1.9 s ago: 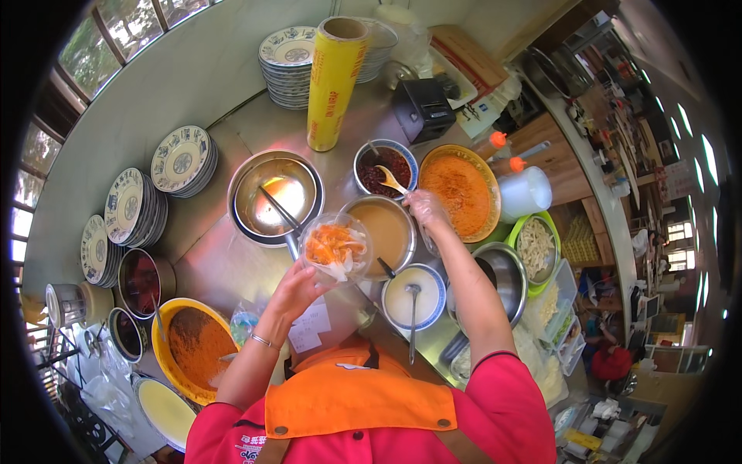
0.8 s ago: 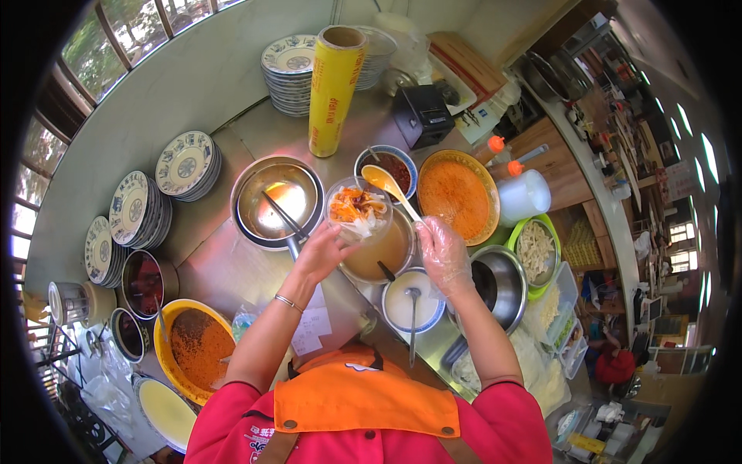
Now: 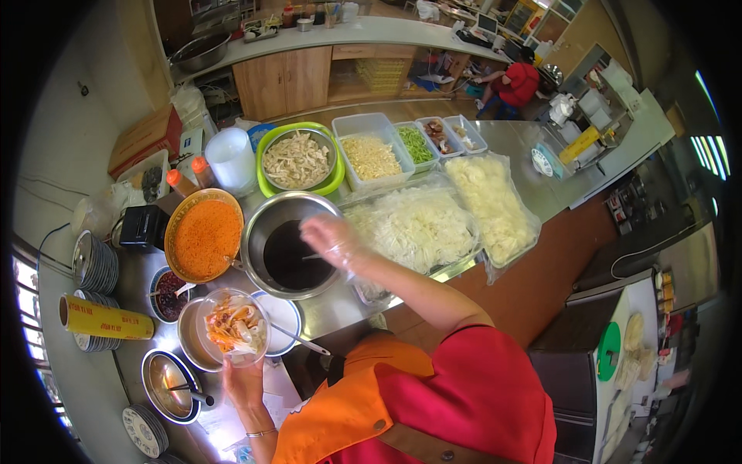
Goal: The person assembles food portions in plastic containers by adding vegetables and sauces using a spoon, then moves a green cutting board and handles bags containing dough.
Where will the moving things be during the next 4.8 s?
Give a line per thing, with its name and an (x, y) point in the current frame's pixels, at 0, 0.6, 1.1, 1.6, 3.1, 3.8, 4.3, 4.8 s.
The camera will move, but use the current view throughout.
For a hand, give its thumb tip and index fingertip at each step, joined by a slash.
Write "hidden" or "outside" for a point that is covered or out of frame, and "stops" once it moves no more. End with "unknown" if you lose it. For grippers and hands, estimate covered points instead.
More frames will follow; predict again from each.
clear plastic food container: (233, 327) (385, 250) (414, 224) (429, 186) (523, 195) (521, 189) (518, 183) (518, 183)
clear plastic food container: (228, 148) (228, 148) (228, 148) (228, 148) (228, 148) (228, 148) (225, 155) (232, 127)
handful of shredded cucumber: hidden hidden (414, 138) (436, 126) (526, 193) hidden hidden hidden
left hand: (224, 361)/(227, 334) (386, 267)/(370, 256) (416, 235)/(396, 230) (426, 196)/(417, 190) (532, 202)/(526, 203) (290, 206)/(278, 202) (226, 171)/(225, 173) (236, 147)/(235, 140)
right hand: (307, 235)/(309, 231) (399, 166)/(395, 154) (408, 144)/(407, 135) (435, 133)/(431, 129) (536, 200)/(537, 203) (510, 174)/(510, 169) (309, 168)/(299, 147) (300, 154)/(294, 148)

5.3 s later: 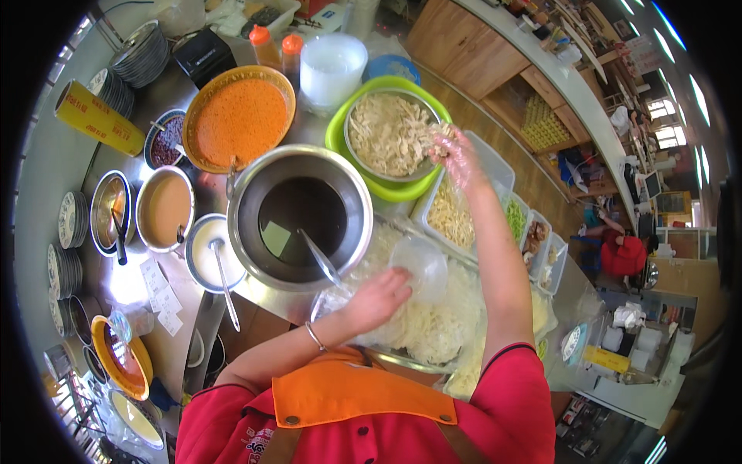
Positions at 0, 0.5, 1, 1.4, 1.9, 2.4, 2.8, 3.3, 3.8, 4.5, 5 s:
clear plastic food container: (417, 270) (411, 249) (412, 264) (416, 255) (423, 241) (423, 253) (414, 253) (420, 255) (414, 274) (399, 312) (411, 314)
handful of beige gluten pieces: (441, 143) (408, 262) (412, 265) (413, 258) (417, 246) hidden hidden hidden hidden hidden hidden
handful of bean sprouts: hidden hidden (447, 211) (448, 212) (471, 212) (417, 253) (410, 255) (418, 258) (414, 277) (401, 316) (410, 319)
handful of wide white noodles: hidden hidden hidden hidden hidden hidden hidden hidden hidden (444, 308) (506, 343)
left hand: (392, 299)/(407, 286) (392, 255)/(388, 250) (389, 266)/(384, 244) (393, 267)/(386, 243) (406, 252)/(393, 227) (402, 272)/(398, 234) (396, 267)/(385, 237) (399, 270)/(391, 240) (389, 285)/(390, 256) (376, 328)/(378, 300) (391, 328)/(395, 312)
right hand: (439, 136)/(442, 125) (410, 272)/(407, 251) (441, 219)/(443, 205) (447, 220)/(445, 204) (465, 219)/(469, 201) (452, 223)/(455, 218) (473, 213)/(475, 212) (455, 307)/(460, 301) (397, 283)/(414, 274) (441, 310)/(450, 299) (504, 350)/(529, 325)

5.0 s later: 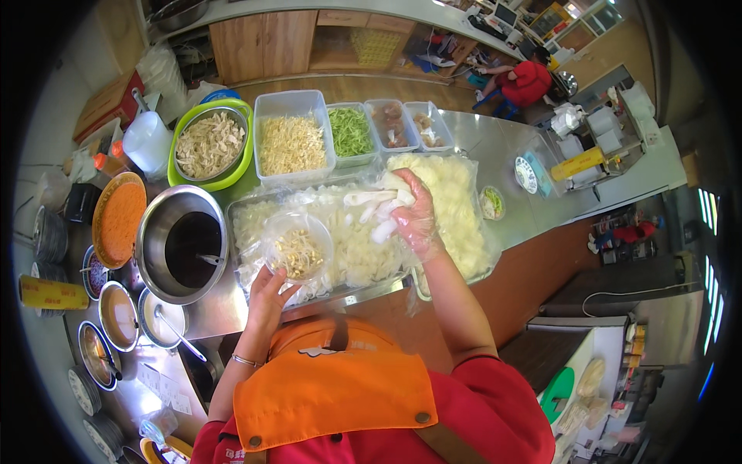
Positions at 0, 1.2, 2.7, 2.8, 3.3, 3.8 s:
clear plastic food container: (297, 248) (333, 244) (292, 256) (293, 255) (320, 249) (323, 255)
handful of wide white noodles: (383, 203) (330, 243) (292, 255) (293, 254) (314, 254) (317, 258)
small bunch of white noodles: hidden hidden (367, 230) (373, 225) (337, 230) hidden
left hand: (282, 268)/(286, 257) (311, 264)/(314, 245) (272, 277)/(277, 259) (273, 276)/(278, 258) (299, 267)/(303, 252) (304, 274)/(304, 251)
right hand: (388, 210)/(389, 171) (357, 218)/(361, 205) (368, 238)/(369, 231) (383, 232)/(383, 227) (343, 240)/(338, 227) (334, 245)/(332, 232)

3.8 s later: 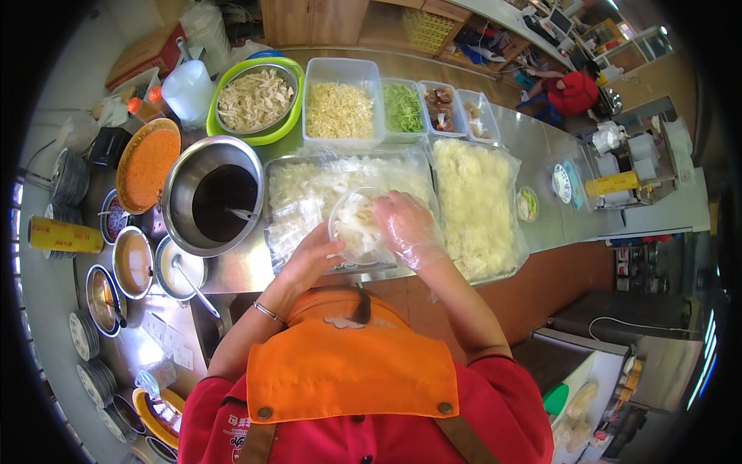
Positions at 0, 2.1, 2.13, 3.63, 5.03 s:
clear plastic food container: (364, 225) (199, 339) (195, 340) (155, 327) (145, 318)
handful of wide white noodles: (357, 227) (200, 339) (196, 340) (155, 327) (145, 319)
left hand: (342, 241)/(344, 218) (201, 367)/(198, 342) (196, 367)/(193, 342) (153, 352)/(156, 331) (145, 342)/(148, 326)
right hand: (377, 216)/(376, 203) (258, 293)/(243, 283) (251, 293)/(233, 283) (214, 292)/(197, 286) (164, 237)/(162, 236)

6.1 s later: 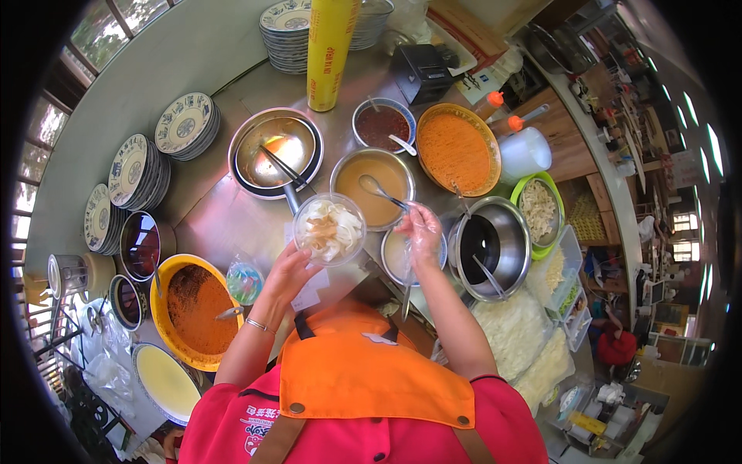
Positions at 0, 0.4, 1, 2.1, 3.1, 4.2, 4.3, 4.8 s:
clear plastic food container: (329, 230) (335, 232) (336, 231) (350, 202) (356, 192) (355, 170) (367, 176) (395, 199)
metal spoon with dark handle: (385, 194) (388, 213) stops
small metal chili oil ladle: (460, 197) (460, 197) hidden hidden hidden hidden (467, 187) (469, 176)
handful of wide white noodles: (329, 231) (335, 233) (336, 231) (350, 202) (356, 194) (355, 171) (367, 176) (395, 199)
left hand: (307, 249)/(314, 232) (309, 255)/(318, 233) (313, 251)/(319, 229) (327, 221)/(331, 206) (336, 209)/(340, 198) (331, 190)/(344, 171) (336, 193)/(348, 175) (366, 212)/(375, 195)
right hand: (411, 210)/(407, 203) (399, 152)/(404, 149) (411, 139)/(413, 139) (425, 151)/(426, 154) (426, 152)/(427, 156) (431, 172)/(439, 167) (449, 193)/(456, 186) (470, 163)/(467, 163)

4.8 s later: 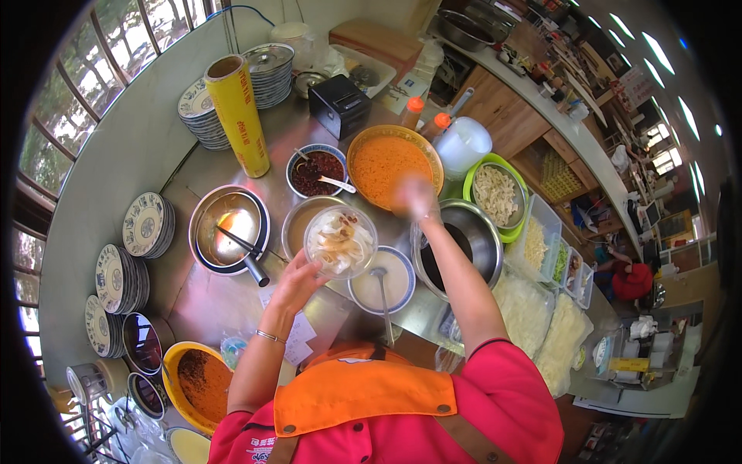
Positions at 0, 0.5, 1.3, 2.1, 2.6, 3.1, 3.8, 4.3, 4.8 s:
clear plastic food container: (341, 241) (348, 240) (365, 207) (351, 220) (449, 290) (522, 330) (538, 309) (549, 323) (566, 356)
small metal chili oil ladle: (406, 193) (404, 178) (408, 191) (416, 194) (451, 226) hidden hidden hidden hidden
handful of shredded cucumber: hidden hidden hidden hidden hidden (545, 253) (578, 266) (563, 324) (567, 354)
handful of wide white noodles: (341, 241) (348, 241) (365, 210) (351, 221) (448, 290) (522, 330) (538, 309) hidden hidden
left hand: (317, 263)/(322, 243) (324, 259)/(330, 242) (347, 221)/(349, 214) (330, 243)/(336, 221) (436, 309)/(431, 282) (526, 344)/(508, 323) (534, 321)/(525, 308) (543, 329)/(539, 320) (562, 358)/(559, 351)
right hand: (406, 178)/(405, 179) (409, 183)/(406, 177) (447, 199)/(434, 195) (412, 188)/(403, 188) (554, 273)/(558, 270) (538, 261)/(542, 254) (575, 268)/(574, 262) (567, 331)/(570, 318) (578, 365)/(577, 364)

